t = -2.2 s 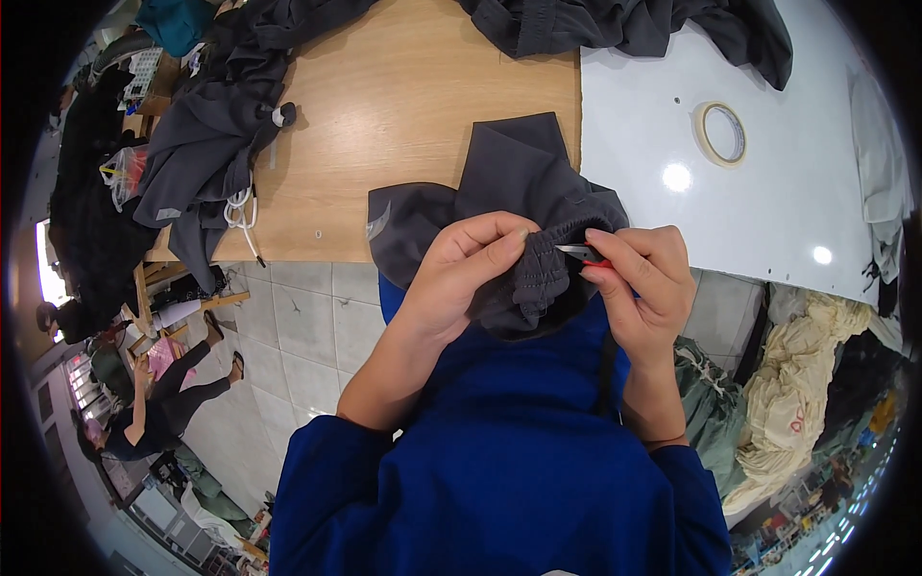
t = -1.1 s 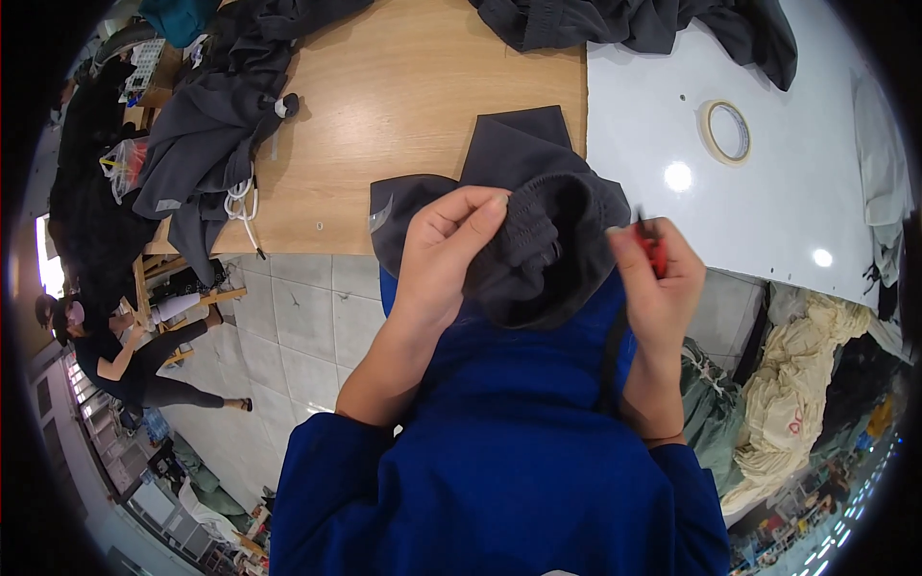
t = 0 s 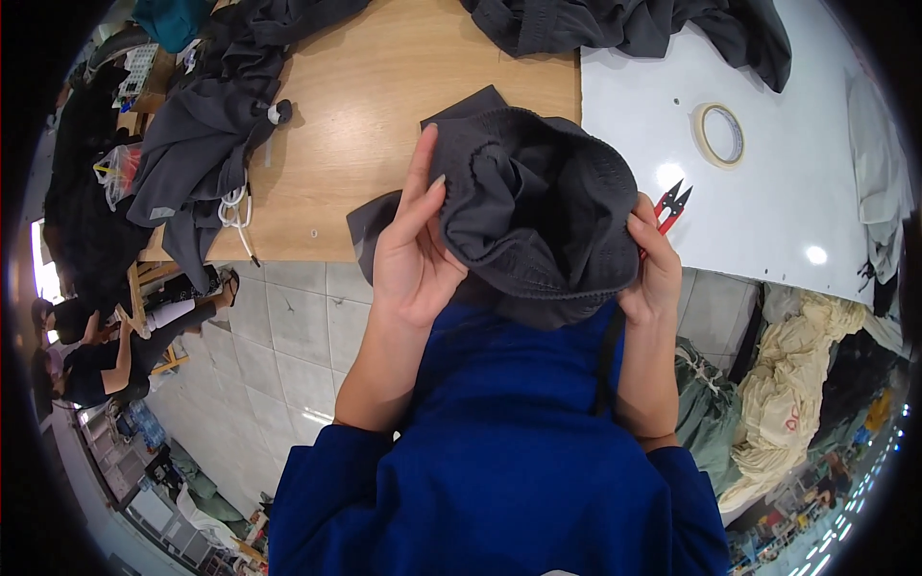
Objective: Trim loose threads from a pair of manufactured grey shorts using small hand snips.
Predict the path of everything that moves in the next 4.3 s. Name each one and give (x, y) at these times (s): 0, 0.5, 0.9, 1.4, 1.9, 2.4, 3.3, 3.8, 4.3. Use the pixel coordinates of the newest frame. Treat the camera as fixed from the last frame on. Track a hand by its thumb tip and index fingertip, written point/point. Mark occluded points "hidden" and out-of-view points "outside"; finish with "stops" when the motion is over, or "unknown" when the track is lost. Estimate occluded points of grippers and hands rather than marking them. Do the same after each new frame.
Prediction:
grey shorts: (521, 209) (561, 207) (547, 207) (534, 198) (533, 197) (553, 194) (533, 185) (521, 187) (522, 184)
red thread snips: (666, 213) (696, 198) (690, 198) (658, 245) (700, 254) (697, 237) (678, 261) (611, 241) (609, 243)
left hand: (427, 186)/(432, 133) (461, 227)/(476, 173) (383, 182)/(410, 139) (368, 182)/(410, 149) (398, 212)/(373, 151) (476, 306)/(499, 293) (519, 205)/(526, 174) (548, 228)/(540, 190) (548, 232)/(541, 195)
right hand: (625, 221)/(642, 225) (688, 213)/(678, 187) (686, 213)/(685, 203) (670, 210)/(666, 192) (678, 226)/(704, 201) (684, 212)/(685, 182) (658, 281)/(675, 228) (602, 254)/(618, 215) (603, 255)/(615, 221)

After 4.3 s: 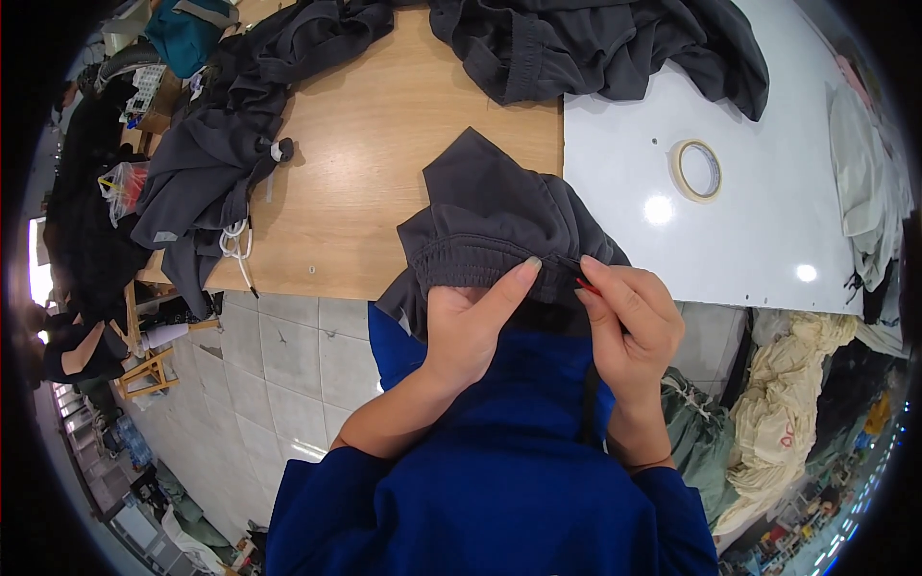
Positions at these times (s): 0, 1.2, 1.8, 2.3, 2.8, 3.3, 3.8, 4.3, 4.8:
grey shorts: (504, 230) (491, 235) (485, 237) (491, 244) (490, 249) (489, 253) stops
red thread snips: (585, 282) (637, 273) (592, 295) (585, 292) (564, 305) (590, 300) (608, 276) (603, 278) (588, 311)
left hand: (528, 274)/(522, 239) (509, 257)/(529, 236) (499, 253)/(517, 241) (509, 295)/(505, 259) (514, 302)/(509, 265) (508, 305)/(504, 266) (460, 262)/(479, 228) (511, 312)/(521, 271) (478, 287)/(502, 255)
right hand: (580, 293)/(589, 262) (630, 249)/(603, 235) (565, 288)/(545, 263) (565, 302)/(570, 257) (550, 302)/(558, 268) (568, 297)/(579, 263) (569, 279)/(574, 273) (571, 271)/(597, 247) (562, 318)/(579, 287)

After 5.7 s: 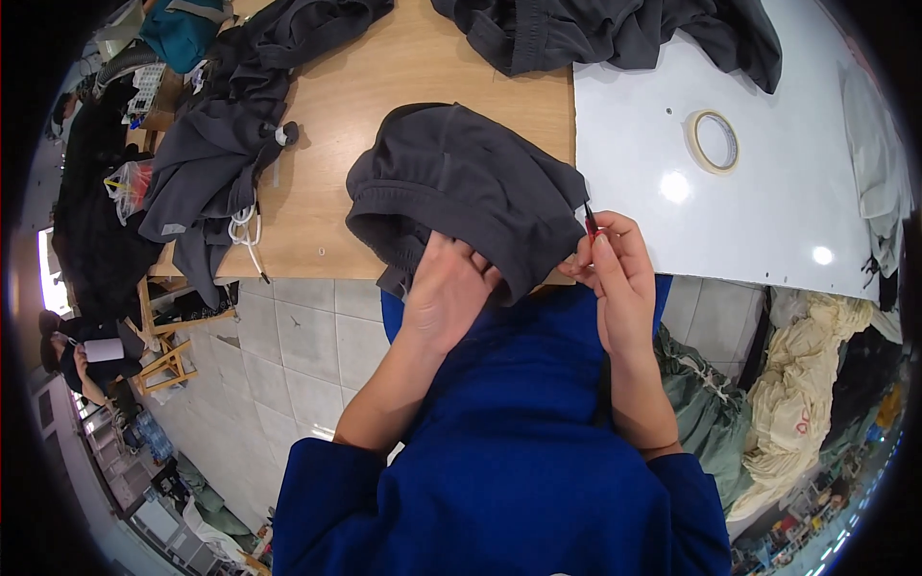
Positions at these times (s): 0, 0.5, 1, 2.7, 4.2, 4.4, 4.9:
grey shorts: (468, 194) (467, 201) (467, 203) (513, 211) (470, 198) (489, 196) (499, 185)
red thread snips: (592, 228) (614, 242) (600, 258) (651, 245) (578, 302) (612, 246) (588, 281)
left hand: (439, 240)/(470, 198) (444, 232)/(484, 195) (440, 238)/(490, 199) (405, 198)/(486, 201) (373, 218)/(382, 150) (461, 245)/(397, 153) (487, 240)/(390, 149)
right hand: (601, 241)/(592, 218) (601, 256)/(609, 230) (576, 262)/(589, 236) (640, 219)/(619, 186) (527, 297)/(541, 233) (558, 240)/(568, 226) (555, 284)/(580, 238)

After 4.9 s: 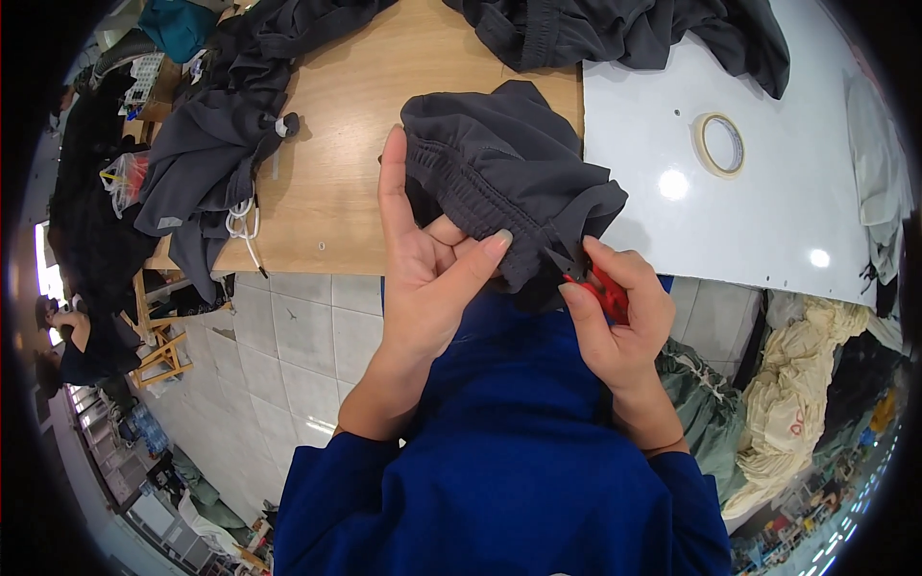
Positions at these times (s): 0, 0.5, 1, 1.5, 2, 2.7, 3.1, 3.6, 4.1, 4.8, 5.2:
grey shorts: (511, 184) (517, 189) (512, 190) (481, 188) (488, 186) (491, 186) (492, 185) (484, 195) (489, 198) (500, 188) (501, 192)
red thread snips: (598, 285) (608, 284) (621, 274) (614, 243) (554, 259) (535, 256) (554, 253) (574, 255) (616, 243) (633, 203) (648, 230)
left hand: (498, 241)/(397, 144) (507, 251)/(402, 147) (485, 239)/(390, 142) (431, 215)/(417, 193) (477, 229)/(479, 227) (494, 234)/(500, 247) (490, 231)/(498, 247) (437, 187)/(442, 169) (406, 198)/(420, 208) (525, 239)/(494, 157) (422, 168)/(417, 156)
right hand: (564, 286)/(592, 241) (577, 277)/(600, 245) (596, 278)/(618, 247) (611, 258)/(617, 228) (546, 271)/(555, 235) (541, 272)/(544, 243) (558, 263)/(559, 238) (545, 268)/(562, 222) (588, 233)/(583, 240) (635, 176)/(602, 132) (624, 222)/(609, 200)

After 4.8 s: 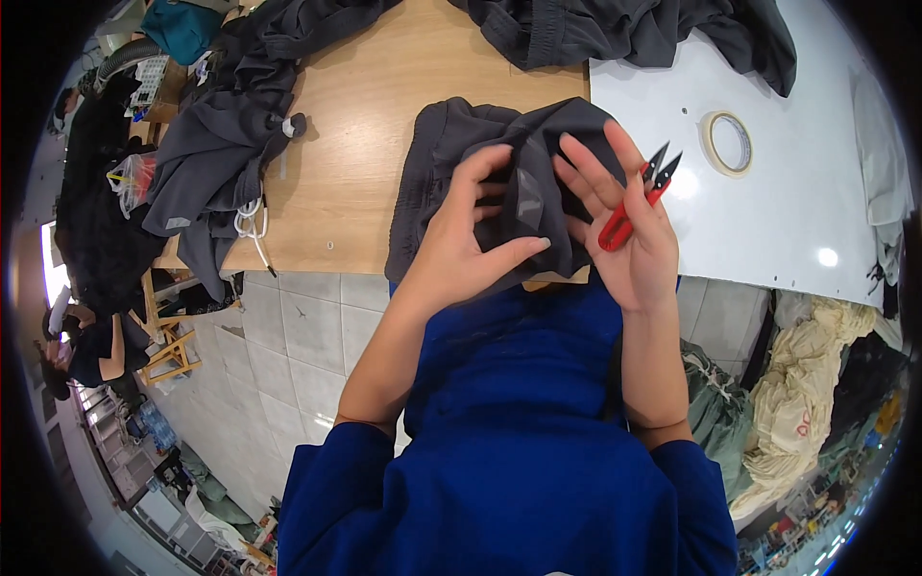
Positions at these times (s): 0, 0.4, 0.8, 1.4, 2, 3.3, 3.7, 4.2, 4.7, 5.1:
red thread snips: (638, 202) (654, 229) (636, 230) (668, 244) (653, 281) (592, 270) (591, 274) (640, 290) (614, 362) (626, 270)
left hand: (530, 239)/(498, 157) (426, 168)/(422, 157) (552, 293)/(564, 279) (555, 279)/(564, 280) (526, 225)/(553, 211) (498, 226)/(529, 204) (498, 229)/(528, 206) (526, 249)/(539, 208) (526, 244)/(524, 192) (530, 250)/(530, 200)
right hand: (640, 174)/(606, 130) (630, 221)/(615, 199) (618, 223)/(601, 201) (659, 239)/(663, 197) (613, 256)/(624, 227) (595, 284)/(604, 239) (589, 286)/(595, 245) (583, 295)/(615, 240) (567, 384)/(585, 329) (618, 285)/(641, 241)

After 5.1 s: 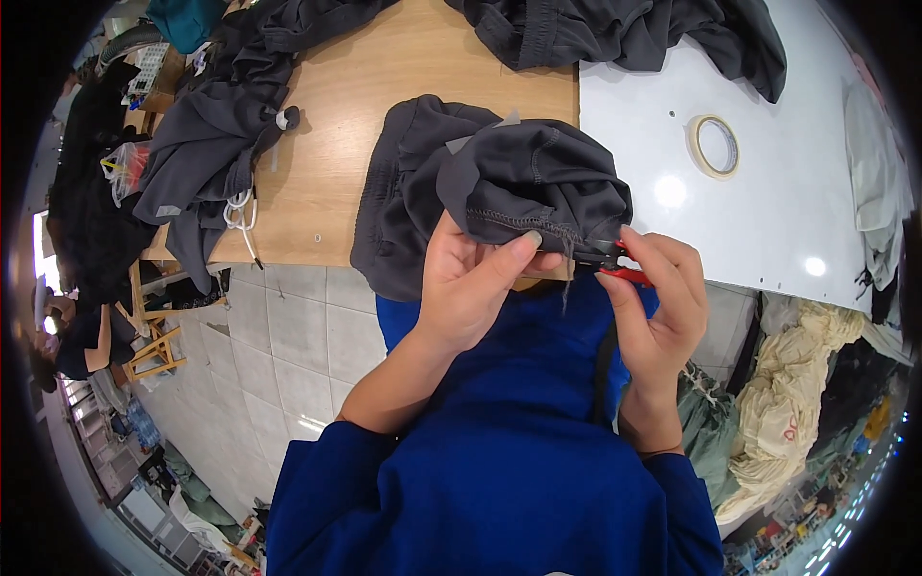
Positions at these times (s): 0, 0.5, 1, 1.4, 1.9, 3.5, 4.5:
red thread snips: (612, 264) (606, 260) (623, 263) (614, 272) (595, 258) (625, 260) (592, 269)
left hand: (517, 240)/(519, 192) (531, 246)/(524, 191) (526, 247)/(521, 195) (528, 247)/(519, 198) (519, 231)/(506, 182) (534, 240)/(549, 222) (529, 251)/(545, 230)
right hand: (604, 278)/(627, 235) (596, 278)/(618, 230) (604, 275)/(628, 230) (567, 284)/(612, 195) (584, 270)/(594, 222) (611, 278)/(632, 215) (587, 287)/(602, 236)

